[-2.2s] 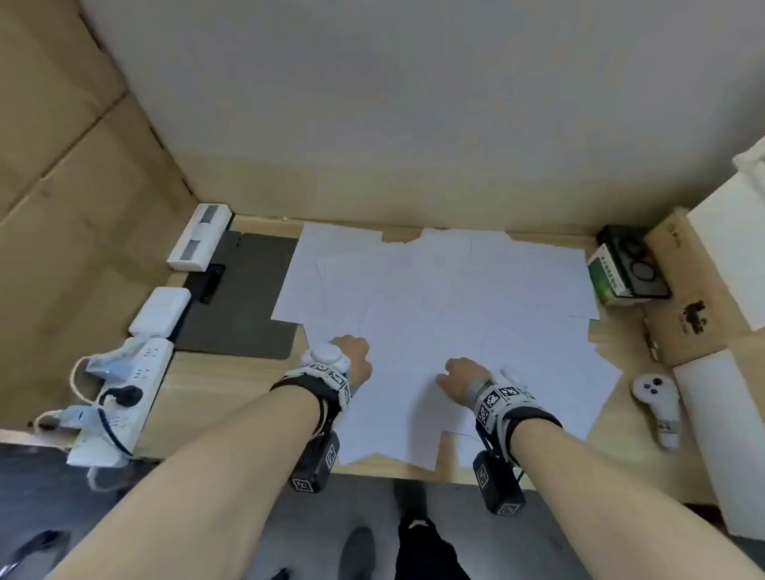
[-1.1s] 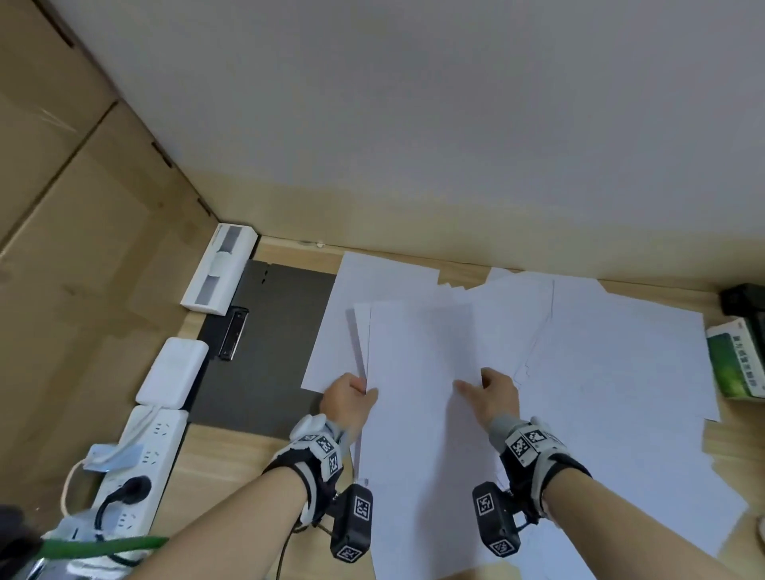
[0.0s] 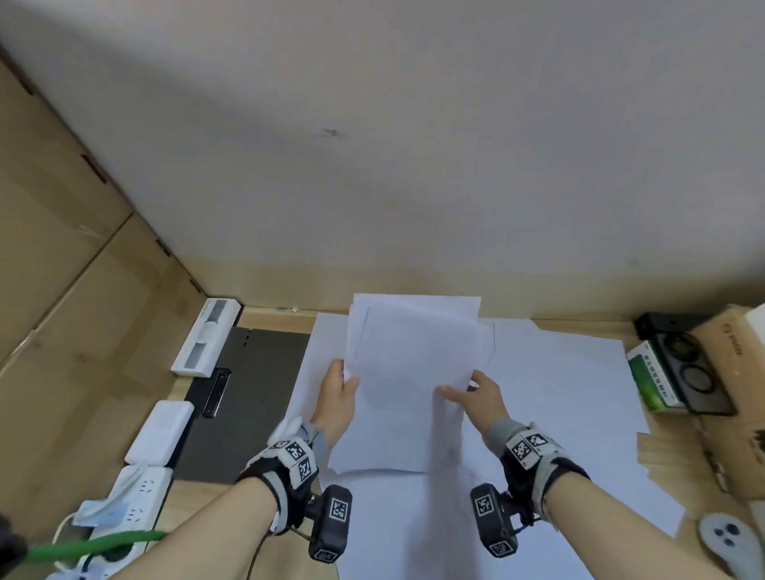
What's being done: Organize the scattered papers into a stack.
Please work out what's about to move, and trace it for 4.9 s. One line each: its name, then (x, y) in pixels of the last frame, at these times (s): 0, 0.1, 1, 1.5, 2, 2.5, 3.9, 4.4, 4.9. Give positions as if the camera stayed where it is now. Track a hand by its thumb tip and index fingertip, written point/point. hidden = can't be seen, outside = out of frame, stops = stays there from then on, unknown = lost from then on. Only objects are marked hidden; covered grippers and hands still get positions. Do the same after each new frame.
stack of white paper: (406, 383) (410, 368) (425, 359) (404, 384) (402, 401) (405, 419) (405, 459) (400, 460) (423, 356)
single white paper sheet: (323, 359) (323, 359) (323, 359) (323, 359) (323, 359) (333, 368) (299, 352) hidden hidden
left hand: (352, 377)/(356, 374) (353, 361)/(358, 356) (386, 352)/(384, 336) (367, 401)/(368, 392) (318, 399)/(292, 386) (313, 400)/(293, 401) (278, 385)/(276, 371) (349, 476)/(354, 463) (373, 368)/(365, 353)
right hand: (440, 390)/(449, 377) (436, 372)/(448, 353) (452, 361)/(458, 346) (422, 401)/(427, 392) (421, 404)/(428, 405) (421, 427)/(430, 427) (429, 465)/(439, 466) (424, 458)/(438, 458) (440, 391)/(446, 381)

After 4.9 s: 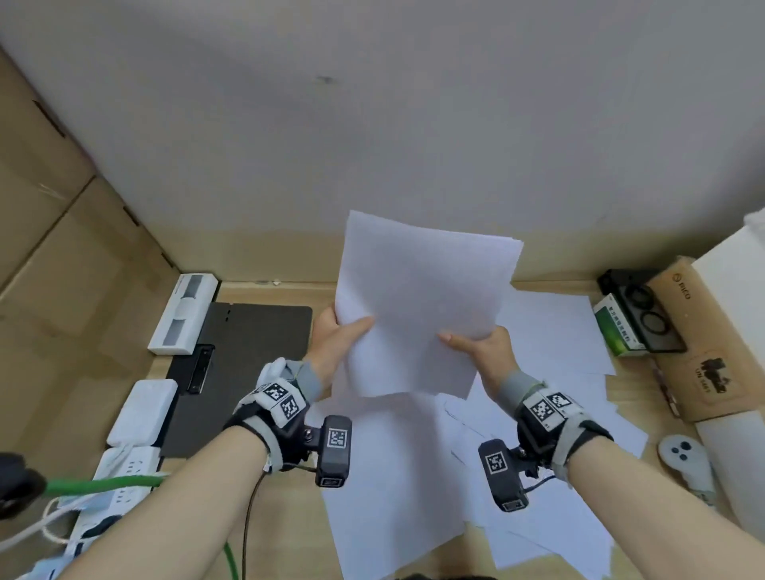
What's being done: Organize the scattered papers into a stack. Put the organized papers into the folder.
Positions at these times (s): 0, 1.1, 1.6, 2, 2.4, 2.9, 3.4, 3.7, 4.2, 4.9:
stack of white paper: (421, 309) (421, 353) (420, 350) (405, 359) (407, 384) (384, 397) (357, 385) (322, 360) (279, 370) (258, 364)
dark gray clip folder: (239, 373) (239, 373) (239, 373) (239, 373) (239, 373) (239, 373) (243, 357) (226, 357) (143, 342) (149, 347)
left hand: (374, 322)/(362, 311) (381, 355)/(379, 345) (384, 388)/(377, 388) (374, 408)/(370, 396) (300, 439)/(307, 421) (302, 403)/(297, 364) (301, 379)/(300, 331) (202, 346)/(199, 287) (177, 366)/(190, 348) (193, 372)/(197, 374)
right hand: (439, 340)/(443, 331) (447, 357)/(449, 346) (437, 367)/(439, 359) (427, 380)/(427, 373) (427, 400)/(431, 401) (404, 422)/(411, 425) (378, 405)/(384, 405) (342, 373)/(352, 371) (300, 381)/(316, 380) (277, 376)/(295, 378)

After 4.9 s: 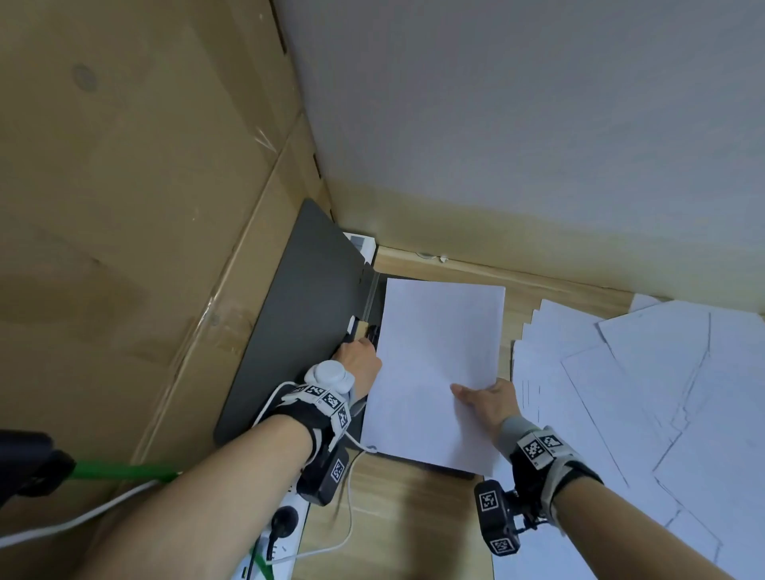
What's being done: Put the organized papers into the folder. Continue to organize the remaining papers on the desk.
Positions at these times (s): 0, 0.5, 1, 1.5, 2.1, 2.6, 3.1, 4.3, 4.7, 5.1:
stack of white paper: (435, 373) (437, 370) (450, 371) (432, 363) (428, 370) (425, 368) stops
left hand: (356, 360)/(356, 360) (355, 362)/(355, 363) (365, 354)/(362, 358) (364, 351)/(357, 365) (365, 349)/(359, 363) (370, 359)/(366, 362) (393, 362)/(384, 345) (718, 543)/(706, 544) (740, 530)/(711, 513) (728, 507)/(712, 464)
right hand: (450, 388)/(464, 390) (452, 387)/(462, 384) (461, 391)/(468, 384) (448, 378)/(458, 378) (439, 387)/(452, 389) (438, 381)/(458, 388) (498, 424)/(499, 416) outside outside outside

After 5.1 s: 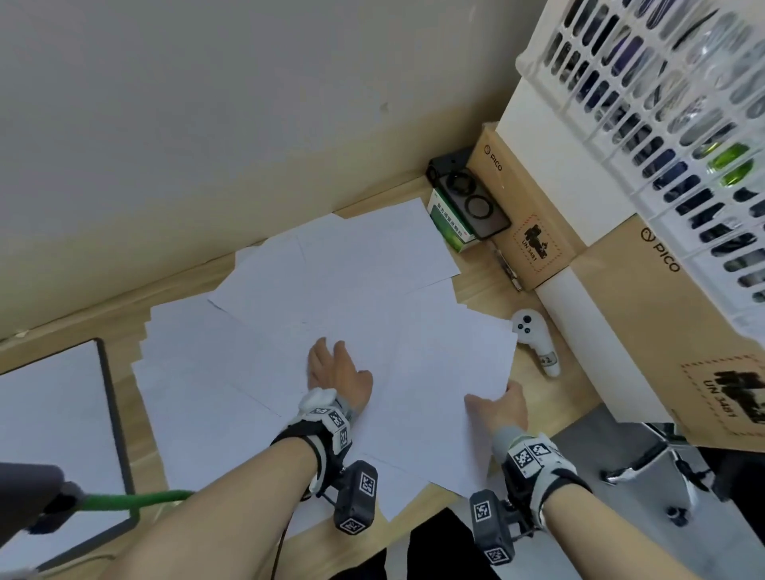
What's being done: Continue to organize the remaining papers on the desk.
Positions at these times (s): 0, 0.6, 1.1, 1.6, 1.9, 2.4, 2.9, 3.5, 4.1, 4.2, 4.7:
stack of white paper: (445, 395) (436, 391) (372, 408) (283, 338) (202, 321) (217, 369) (175, 417) (69, 468) (50, 463) (47, 460) (43, 457)
left hand: (357, 373)/(341, 348) (324, 376)/(314, 380) (267, 381)/(293, 376) (242, 357)/(229, 344) (147, 338)/(131, 304) (180, 410)/(171, 385) (142, 477)/(132, 460) outside outside outside outside
right hand: (475, 397)/(491, 388) (484, 381)/(475, 370) (400, 356)/(403, 345) (320, 314)/(322, 304) (241, 303)/(244, 280) (251, 367)/(248, 347) (203, 398)/(209, 391) (91, 437)/(114, 427) (69, 435)/(96, 422) (62, 436)/(89, 423) (132, 426)/(135, 402)

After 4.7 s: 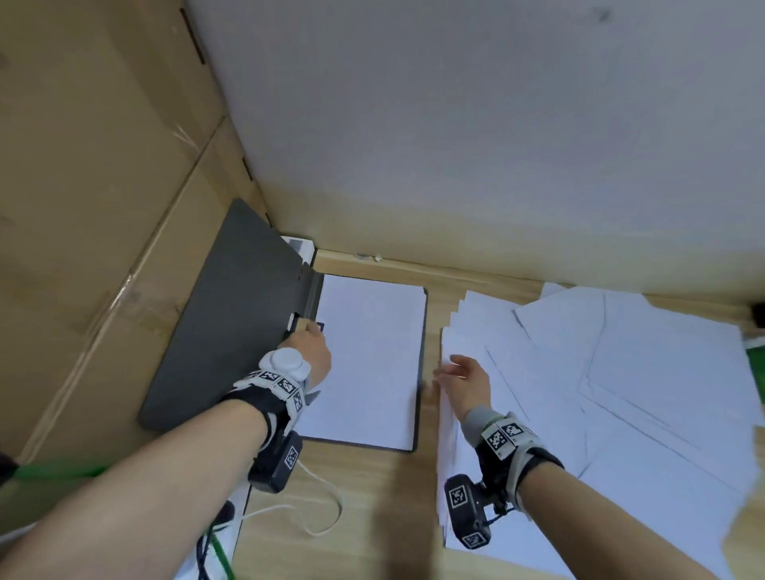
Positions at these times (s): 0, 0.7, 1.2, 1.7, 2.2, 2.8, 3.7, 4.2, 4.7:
stack of white paper: hidden hidden (692, 375) (687, 418) (654, 423) (662, 435) (679, 406) (726, 370) (691, 445)
left hand: (312, 350)/(305, 337) (524, 403)/(522, 388) (626, 416)/(633, 391) (628, 411)/(628, 377) (602, 391)/(596, 381) (592, 420)/(569, 402) (653, 415)/(655, 405) (668, 388)/(674, 363) (649, 459)/(647, 431)
right hand: (443, 379)/(448, 361) (653, 468)/(654, 457) (697, 395)/(684, 382) (703, 418)/(690, 410) (703, 428)/(714, 428) (718, 447)/(721, 440) (712, 435)/(728, 420) outside (747, 474)/outside

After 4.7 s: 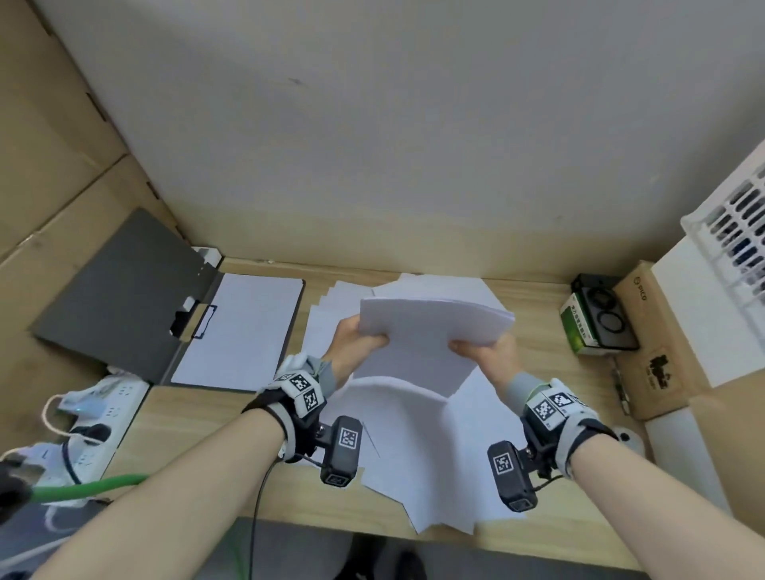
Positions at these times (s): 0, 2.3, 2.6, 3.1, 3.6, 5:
stack of white paper: (428, 341) (250, 337) (253, 338) (243, 326) stops
left hand: (384, 344)/(389, 328) (195, 344)/(199, 334) (200, 326)/(203, 333) (319, 337)/(308, 343) (399, 380)/(393, 377) (408, 309)/(399, 293)
right hand: (451, 349)/(458, 328) (258, 324)/(265, 328) (275, 333)/(278, 331) (402, 392)/(403, 385) (490, 413)/(520, 406) (478, 321)/(495, 324)

